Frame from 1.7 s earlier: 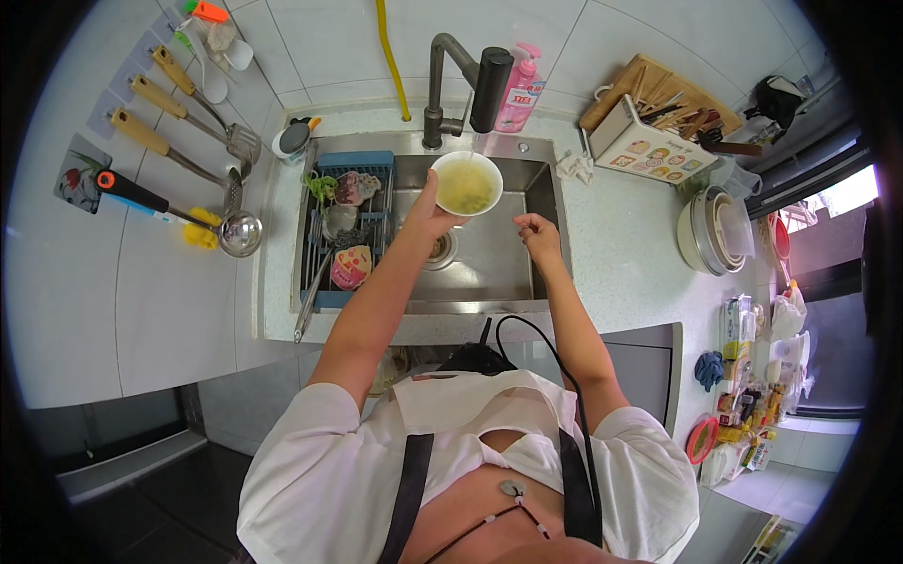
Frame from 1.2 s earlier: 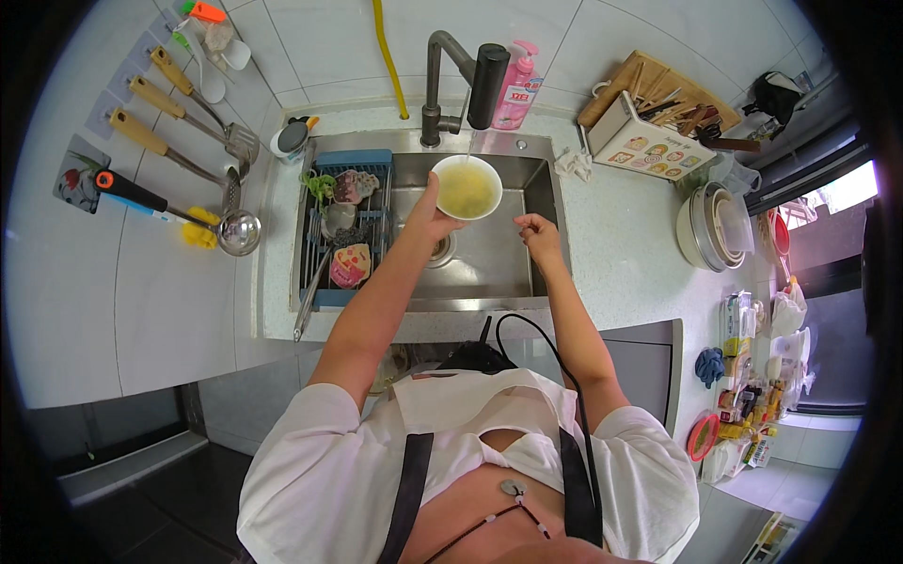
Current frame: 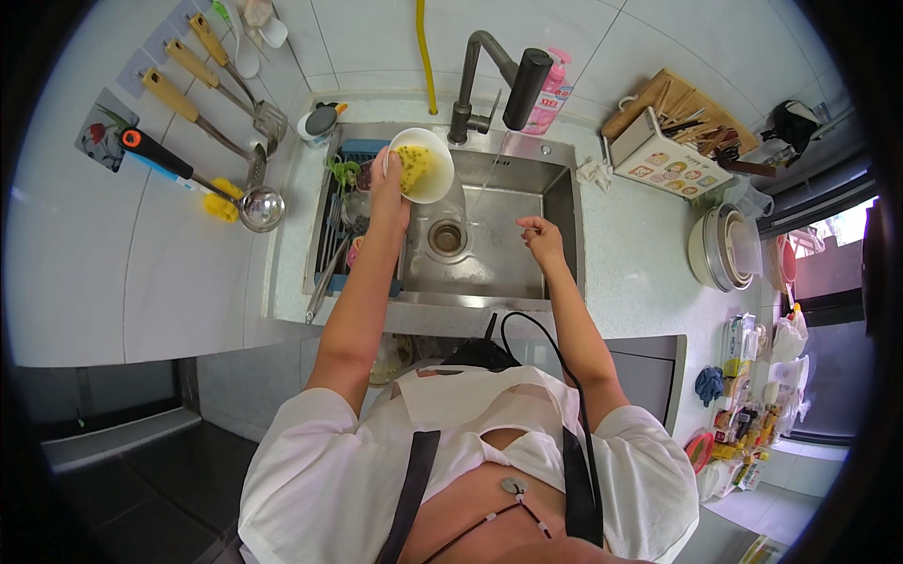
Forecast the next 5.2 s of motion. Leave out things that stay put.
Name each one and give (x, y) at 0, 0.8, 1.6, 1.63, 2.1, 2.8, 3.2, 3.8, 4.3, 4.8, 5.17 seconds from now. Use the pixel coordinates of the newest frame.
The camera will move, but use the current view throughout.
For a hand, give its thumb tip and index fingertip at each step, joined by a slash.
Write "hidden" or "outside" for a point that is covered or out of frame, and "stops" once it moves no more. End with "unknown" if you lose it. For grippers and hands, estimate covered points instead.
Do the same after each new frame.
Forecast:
white ceramic bowl: (420, 165) (417, 156) (432, 146) (432, 146) (437, 143) (443, 141) (445, 141) (457, 144) (466, 147) (474, 156) (494, 172)
left hand: (393, 155)/(391, 147) (393, 143)/(388, 136) (408, 132)/(400, 123) unknown
right hand: (529, 233)/(519, 224) (527, 234)/(518, 223) (533, 235)/(523, 225) (533, 235)/(524, 225) (530, 237)/(523, 226) (532, 238)/(524, 228) (534, 239)/(525, 229) (536, 241)/(527, 231) (546, 248)/(540, 238) stops

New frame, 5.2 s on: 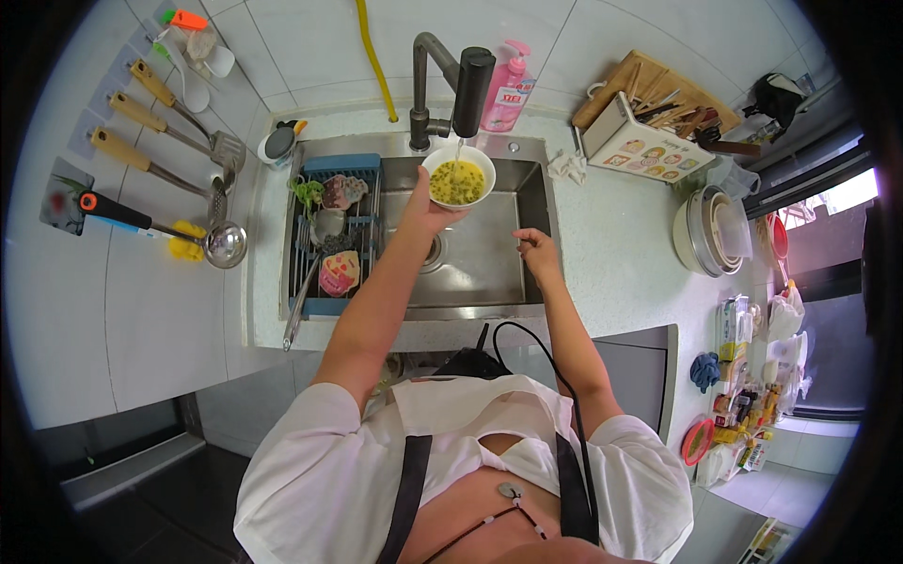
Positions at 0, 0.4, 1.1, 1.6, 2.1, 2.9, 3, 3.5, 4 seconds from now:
right hand: (523, 245)/(515, 237) (523, 246)/(514, 238) (522, 194)/(512, 184) (466, 185)/(462, 182) (471, 182)/(464, 179) (471, 176)/(461, 169) (471, 187)/(462, 180) (464, 187)/(451, 182) (461, 190)/(451, 188)

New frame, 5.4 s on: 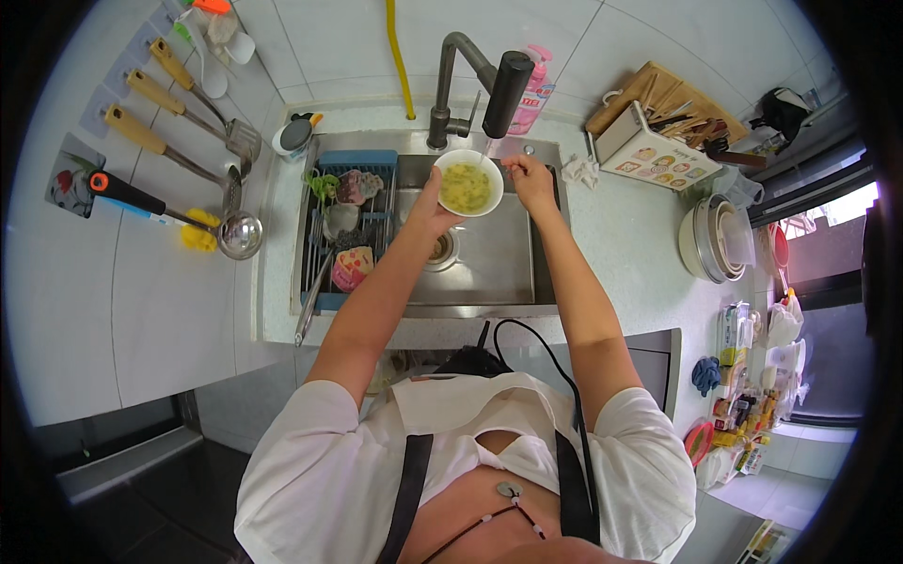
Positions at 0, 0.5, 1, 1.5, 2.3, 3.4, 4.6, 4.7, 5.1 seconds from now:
white ceramic bowl: (467, 183) (450, 194) (413, 208) (401, 194) hidden (421, 199) (670, 458) (683, 477) (682, 521)
left hand: (435, 165)/(458, 168) (416, 181)/(440, 180) (384, 198)/(389, 190) (374, 183)/(374, 173) unknown
right hand: (514, 167)/(507, 162) (510, 173)/(500, 167) (494, 199)/(486, 195) (501, 220)/(492, 215) (505, 227)/(496, 221) (526, 258)/(517, 250) (650, 504)/(657, 496) (654, 526)/(659, 520) outside

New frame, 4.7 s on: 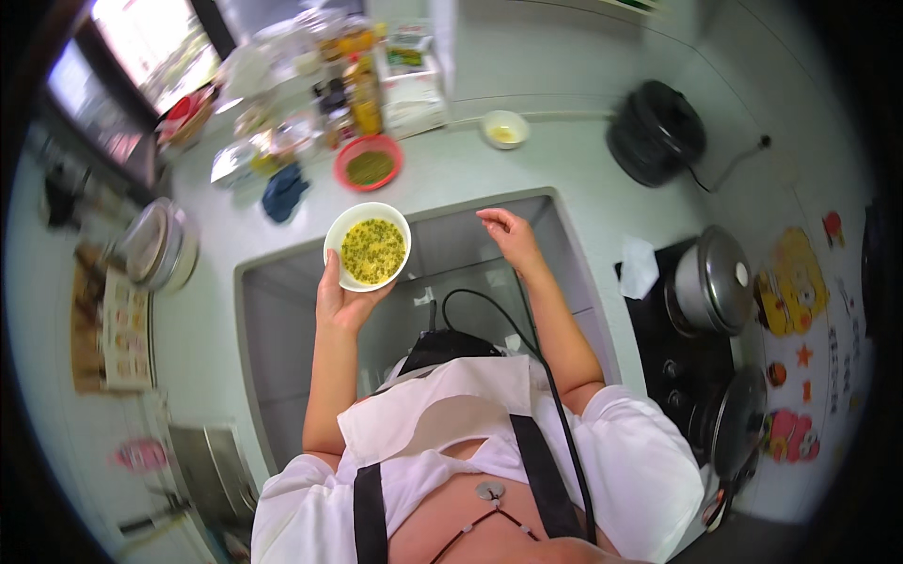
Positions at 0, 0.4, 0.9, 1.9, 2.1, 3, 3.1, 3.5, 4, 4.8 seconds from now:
white ceramic bowl: (368, 247) (490, 158) (571, 104) (579, 104) (574, 104) (569, 105) (571, 107) (576, 109) (628, 84) (671, 106)
black rice cooker lid: (669, 121) (669, 121) (657, 119) (670, 121) (679, 128) (625, 203) (621, 205) (608, 203) (604, 195) (606, 193)
left hand: (333, 249)/(353, 241) (465, 143)/(481, 150) (553, 88)/(564, 97) (563, 89)/(572, 98) (557, 89)/(566, 97) (556, 90)/(560, 101) (558, 94)/(563, 104) (566, 101)/(567, 106) (620, 69)/(619, 74) (666, 120)/(680, 106)
right hand: (490, 224)/(481, 216) (602, 192)/(598, 186) (670, 113)/(684, 112) (686, 103)/(697, 100) (698, 113)/(710, 107) (641, 193)/(651, 174) (634, 192)/(642, 176) (617, 192)/(626, 177) (611, 195)/(626, 178) (657, 201)/(667, 193)

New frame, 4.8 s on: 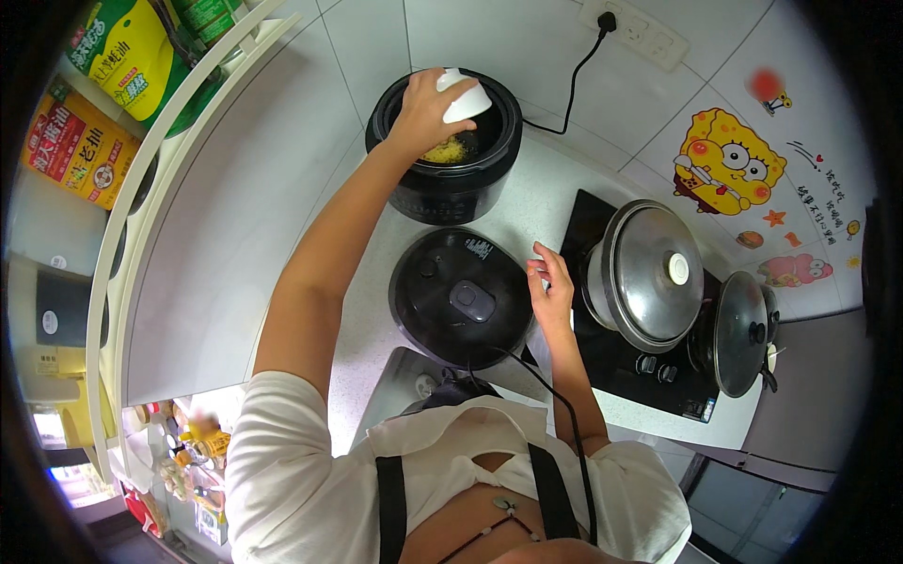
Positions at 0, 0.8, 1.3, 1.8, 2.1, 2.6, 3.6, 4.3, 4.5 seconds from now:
white ceramic bowl: (463, 97) (406, 96) (355, 266) (353, 309) (302, 437) outside outside stops
left hand: (469, 126)/(475, 85) (359, 92)/(392, 79) (316, 272)/(346, 257) (309, 319)/(342, 299) (272, 463)/(282, 428) outside outside stops
right hand: (532, 270)/(539, 246) (532, 267)/(533, 247) (531, 298)/(531, 279) (564, 332)/(561, 317) (431, 346)/(421, 336) (338, 533)/(332, 531) outside outside outside

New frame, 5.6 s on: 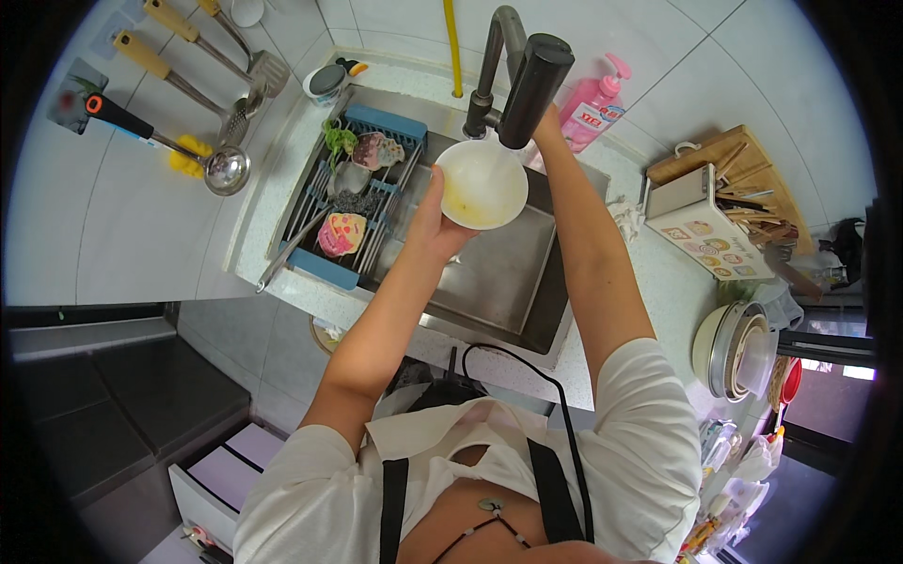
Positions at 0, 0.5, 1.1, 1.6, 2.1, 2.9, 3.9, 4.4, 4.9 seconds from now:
white ceramic bowl: (481, 185) (473, 188) (452, 183) (468, 171) (495, 176) (495, 202) (619, 481) outside outside
left hand: (435, 166)/(466, 164) (428, 170)/(459, 168) (402, 169)/(436, 164) (419, 152)/(453, 150) (453, 153)/(482, 156) (458, 177)/(483, 181) (636, 460)/(637, 457) outside outside
right hand: (523, 102)/(532, 94) (525, 98)/(534, 93) (506, 126)/(539, 108) (533, 121)/(544, 110) (529, 114)/(530, 105) (518, 112)/(517, 100) (569, 515)/(574, 504) outside outside

